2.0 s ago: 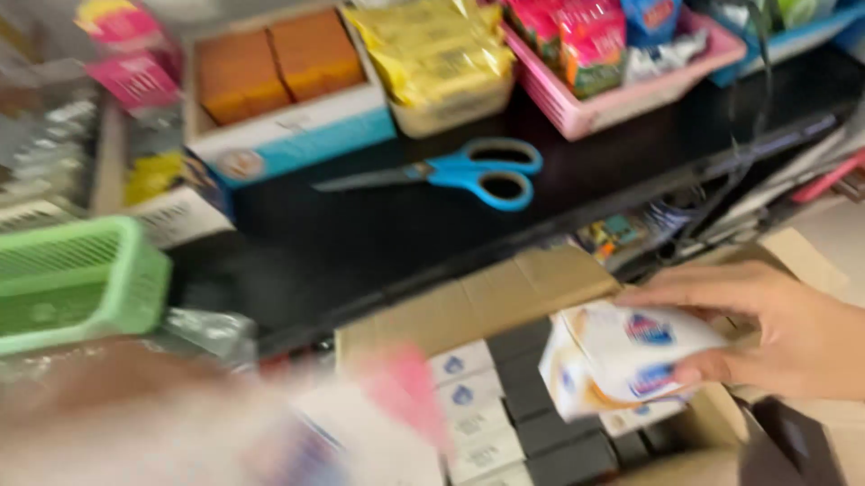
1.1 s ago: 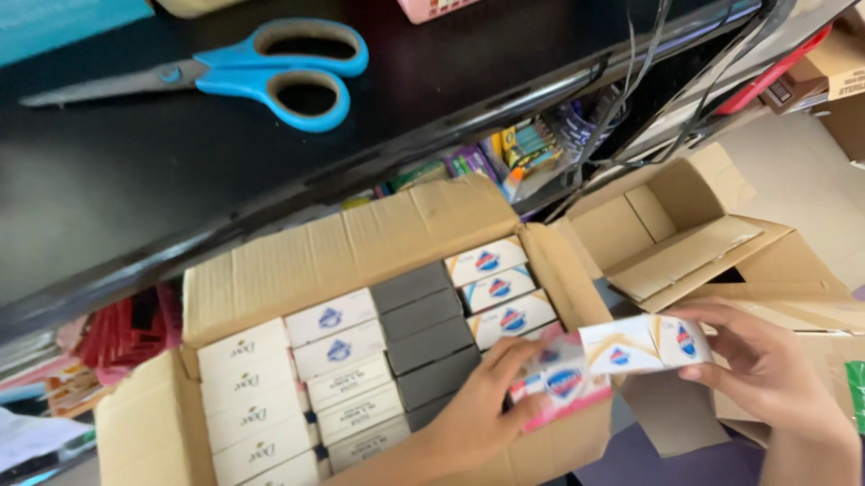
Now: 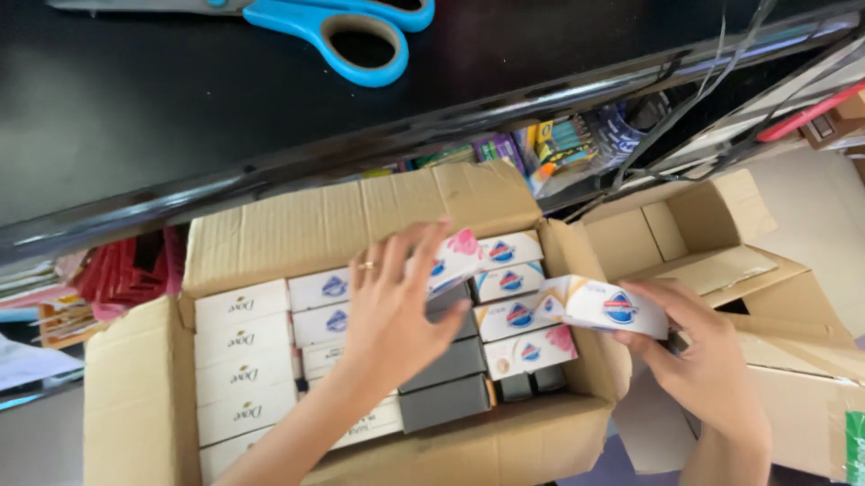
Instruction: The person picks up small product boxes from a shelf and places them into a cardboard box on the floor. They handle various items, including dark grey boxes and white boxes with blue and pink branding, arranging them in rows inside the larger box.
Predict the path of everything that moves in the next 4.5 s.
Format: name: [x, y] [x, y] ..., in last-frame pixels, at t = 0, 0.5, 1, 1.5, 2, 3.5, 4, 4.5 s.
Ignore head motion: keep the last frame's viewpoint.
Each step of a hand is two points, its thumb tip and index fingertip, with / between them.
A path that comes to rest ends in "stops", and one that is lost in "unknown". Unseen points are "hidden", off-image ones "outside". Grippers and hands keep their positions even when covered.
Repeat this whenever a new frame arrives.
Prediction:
white and beige Safeguard soap box: [605, 306] [464, 282] [455, 295] [444, 314] [409, 329] [409, 329] [424, 321] [434, 334]
white and beige Safeguard soap box: [518, 315] [518, 315] [512, 310] [569, 275] [582, 252] [489, 285] [498, 290] [498, 290]
white and pink Safeguard soap box: [450, 259] [420, 259] stops
white and blue Safeguard soap box: [510, 281] [510, 281] [510, 281] [510, 281] hidden [529, 325] [513, 324] [547, 299]
left hand: [459, 305]/[443, 220] [456, 316]/[434, 260] [438, 329]/[418, 282] [455, 356]/[441, 286] [516, 292]/[513, 273] [513, 362]/[510, 340] [426, 368]/[400, 287] [432, 365]/[417, 318]
right hand: [620, 337]/[625, 288] [548, 321]/[530, 278] [544, 328]/[515, 287] [594, 304]/[589, 253] [602, 276]/[616, 230] [525, 295]/[519, 264] [552, 327]/[530, 302] [580, 332]/[535, 266]

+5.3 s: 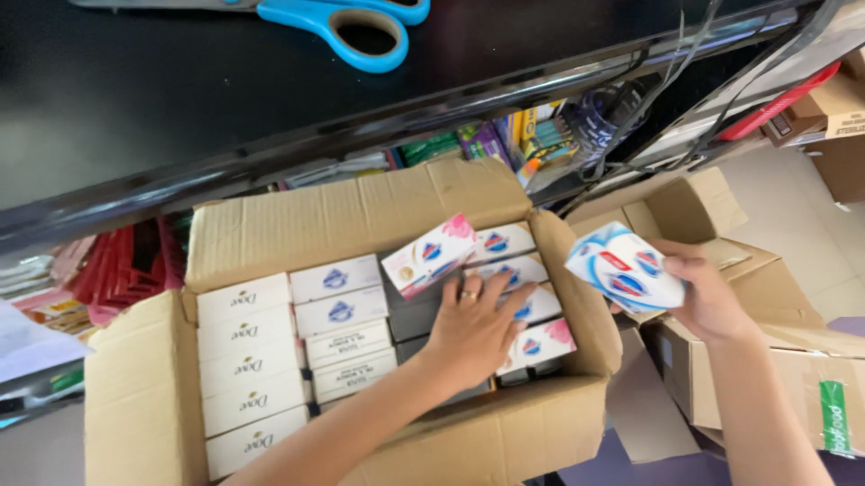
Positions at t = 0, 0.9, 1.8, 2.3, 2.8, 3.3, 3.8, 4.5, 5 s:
white and beige Safeguard soap box: [537, 306] [491, 298] stops
white and pink Safeguard soap box: [430, 254] [433, 253] [561, 382] [566, 389] [601, 329] [572, 382] [553, 376] [550, 385] [528, 370]
white and blue Safeguard soap box: [624, 271] [357, 271] [429, 304] [412, 309] stops
left hand: [517, 330]/[529, 286] [343, 305]/[321, 265] [430, 350]/[421, 299] [515, 366]/[525, 298] [497, 355]/[524, 304] [505, 356]/[531, 308] [506, 367]/[545, 326] [529, 389]/[532, 317] [471, 350]/[476, 301]
right hand: [672, 263]/[626, 250] [454, 274]/[435, 226] [612, 398]/[565, 352] [615, 401]/[575, 354] [643, 367]/[625, 320] [621, 388]/[586, 340] [606, 382]/[559, 343] [567, 377]/[559, 308] [530, 339]/[515, 287]

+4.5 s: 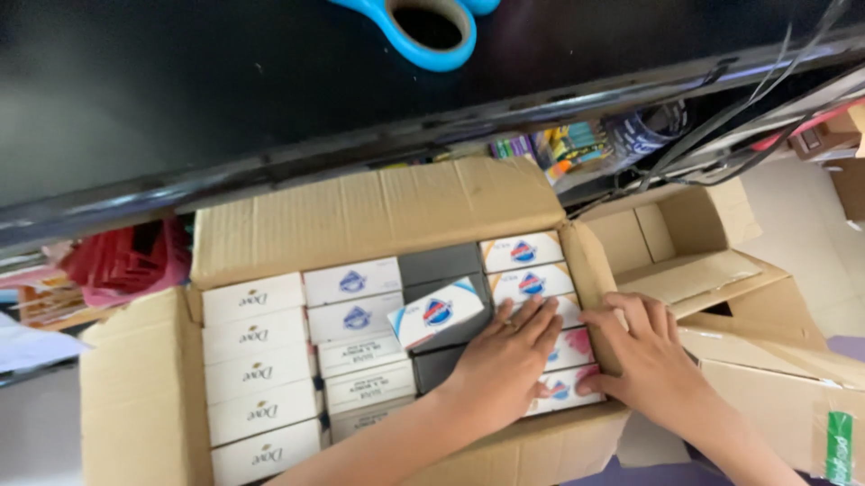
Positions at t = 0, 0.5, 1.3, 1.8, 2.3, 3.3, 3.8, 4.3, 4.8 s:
white and pink Safeguard soap box: [564, 389] [548, 376] stops
white and pink Safeguard soap box: hidden hidden hidden hidden outside [478, 231] [510, 291] [471, 371] [475, 379]
left hand: [543, 392]/[552, 320] [492, 352]/[503, 302] unknown
right hand: [583, 383]/[581, 312] [549, 341]/[539, 288] [236, 74]/[179, 28] unknown

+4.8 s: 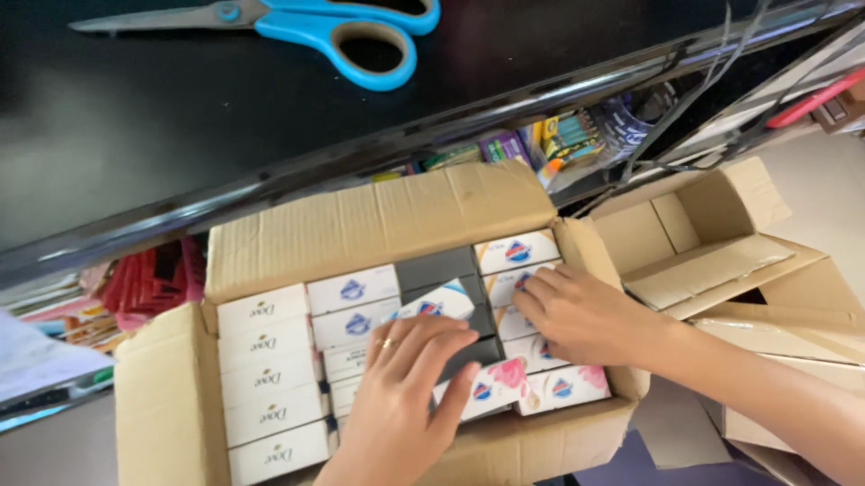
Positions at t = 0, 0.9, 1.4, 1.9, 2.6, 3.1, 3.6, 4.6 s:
white and beige Safeguard soap box: [515, 321] [515, 321] [515, 321] [531, 232] [534, 250] [520, 305] [521, 303] [525, 297]
white and beige Safeguard soap box: [511, 286] [536, 294] [473, 223] [422, 217] [431, 219] [503, 193] [555, 217] [570, 351]
left hand: [469, 368]/[467, 334] [502, 328]/[506, 309] [459, 274]/[454, 226] [399, 274]/[378, 227] [416, 279]/[397, 225] [477, 290]/[471, 237] [505, 303]/[496, 251] [559, 341]/[520, 325]
right hand: [555, 341]/[531, 304] [571, 324]/[549, 292] [544, 294]/[533, 272] [563, 278]/[542, 240] [573, 289]/[552, 246] [554, 346]/[531, 310] [556, 311]/[531, 288] [597, 347]/[564, 309]

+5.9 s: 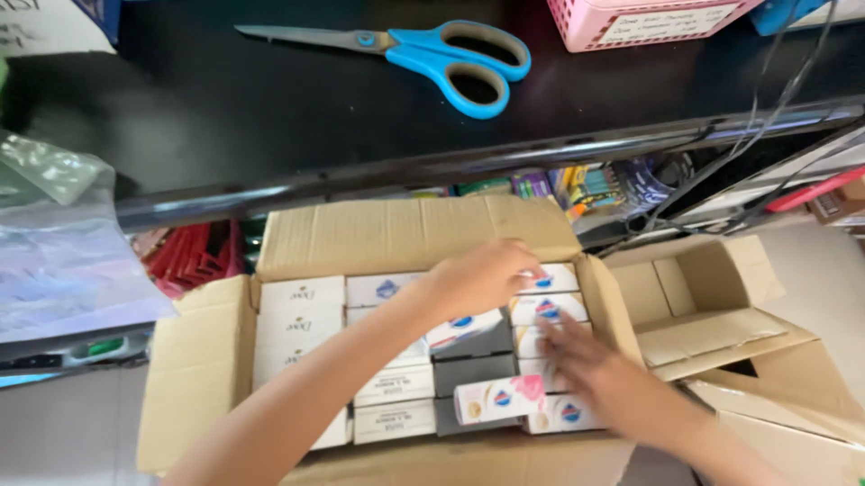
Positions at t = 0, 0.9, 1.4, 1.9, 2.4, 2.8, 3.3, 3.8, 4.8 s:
white and blue Safeguard soap box: [462, 325] [455, 324] [505, 305] [520, 292] [523, 302] [523, 302] hidden hidden [519, 309]
white and pink Safeguard soap box: [500, 398] [551, 346] [560, 297] [567, 292] [571, 300] [571, 300] hidden hidden [567, 302]
large cardboard box of soaps: [412, 351] [412, 351] [412, 351] [412, 351] [418, 352] [424, 360] [406, 371] [406, 367] [418, 362]
left hand: [527, 288]/[535, 278] [450, 337]/[432, 296] [496, 355]/[489, 275] [526, 337]/[508, 260] [436, 223]/[415, 214] [442, 221]/[417, 206] [484, 387]/[500, 312] [466, 385]/[500, 312] [510, 360]/[509, 264]
right hand: [566, 375]/[550, 343] [552, 351]/[562, 302] [580, 303]/[586, 265] [569, 332]/[579, 260] [630, 318]/[622, 316] [634, 368]/[622, 323] [549, 373]/[552, 333] [535, 383]/[554, 333] [576, 347]/[572, 272]

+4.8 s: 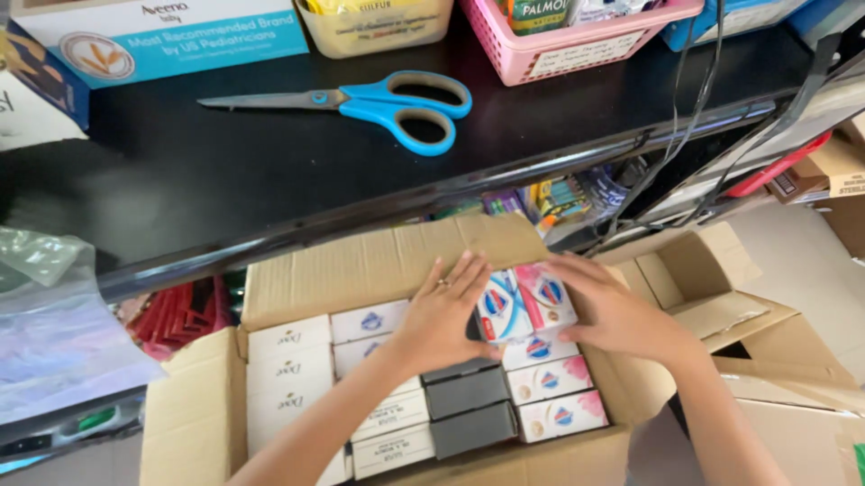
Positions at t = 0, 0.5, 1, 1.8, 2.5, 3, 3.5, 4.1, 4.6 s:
white and blue Safeguard soap box: [500, 306] [501, 300] [502, 299] [498, 316] [256, 406] hidden hidden hidden hidden
white and pink Safeguard soap box: [546, 294] [544, 290] [541, 278] [546, 302] [307, 391] hidden hidden hidden hidden
left hand: [499, 358]/[486, 264] [499, 348]/[493, 265] [505, 336]/[488, 264] [487, 339]/[471, 272] outside unknown
right hand: [561, 337]/[547, 264] [551, 331]/[530, 258] [531, 321]/[524, 272] [553, 326]/[556, 283] [162, 101]/[130, 78] outside outside unknown

